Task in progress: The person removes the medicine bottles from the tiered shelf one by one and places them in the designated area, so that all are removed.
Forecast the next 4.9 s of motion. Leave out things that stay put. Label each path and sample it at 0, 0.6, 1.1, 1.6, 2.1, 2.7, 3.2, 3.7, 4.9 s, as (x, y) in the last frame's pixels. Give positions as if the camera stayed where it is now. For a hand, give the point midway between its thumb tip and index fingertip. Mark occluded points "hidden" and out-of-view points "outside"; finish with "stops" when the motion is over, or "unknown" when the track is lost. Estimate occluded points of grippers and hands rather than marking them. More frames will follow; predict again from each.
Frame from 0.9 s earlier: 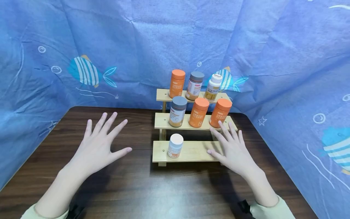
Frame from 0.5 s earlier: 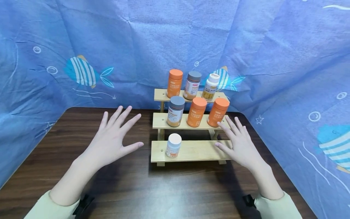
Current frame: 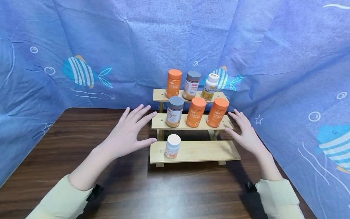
orange medicine bottle: (173, 84) (173, 84) (173, 84) (173, 84) (173, 84) (173, 84) (172, 85) (164, 83) (137, 86)
left hand: (156, 127) (167, 116) (169, 97) (170, 81) (175, 77) (176, 76) (174, 77) (167, 73) (134, 78)

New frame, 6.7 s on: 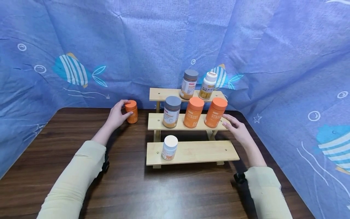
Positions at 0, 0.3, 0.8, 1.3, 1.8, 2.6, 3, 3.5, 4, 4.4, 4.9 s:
left hand: (129, 107) (130, 106) (132, 100) (138, 90) (144, 80) (166, 69) (175, 69) (188, 72) (194, 74) stops

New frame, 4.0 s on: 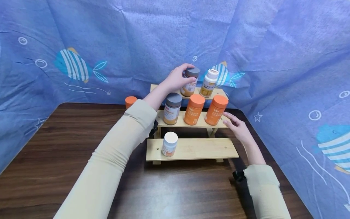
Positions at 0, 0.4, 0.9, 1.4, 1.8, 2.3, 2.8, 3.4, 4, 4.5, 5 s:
gray-capped medicine bottle: (189, 82) (189, 82) (189, 82) (187, 78) (183, 73) (174, 73) (160, 73) (142, 78) (122, 83) (114, 91) (111, 99)
left hand: (195, 71) (195, 71) (194, 71) (191, 66) (187, 60) (176, 58) (159, 59) (140, 64) (118, 70) (109, 80) (107, 90)

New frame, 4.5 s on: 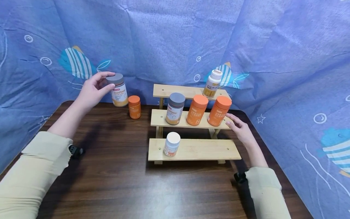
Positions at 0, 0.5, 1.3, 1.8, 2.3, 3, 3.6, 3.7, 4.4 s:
gray-capped medicine bottle: (118, 90) (115, 98) (119, 105) stops
left hand: (113, 79) (111, 89) (115, 98) (115, 99) (112, 98) (116, 89) (128, 78) (130, 76) (148, 65)

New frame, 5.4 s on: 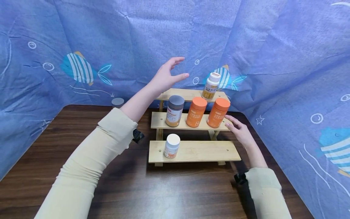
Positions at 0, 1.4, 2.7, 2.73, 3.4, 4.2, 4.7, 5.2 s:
white bottle with gold label: (211, 86) (211, 86) (211, 88) (211, 88) (210, 87) (198, 80) (189, 77) (176, 78)
left hand: (187, 65) (218, 72) (216, 79) (216, 79) (217, 75) (204, 66) (195, 63) (179, 64)

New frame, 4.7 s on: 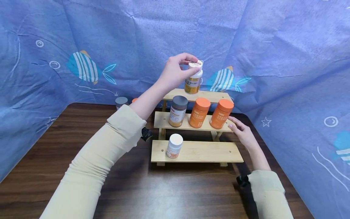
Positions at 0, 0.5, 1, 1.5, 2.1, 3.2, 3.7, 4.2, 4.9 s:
white bottle with gold label: (194, 77) (180, 78) (162, 83) (148, 89) (130, 97) (108, 108) stops
left hand: (199, 64) (184, 65) (165, 69) (150, 75) (129, 84) (104, 97) stops

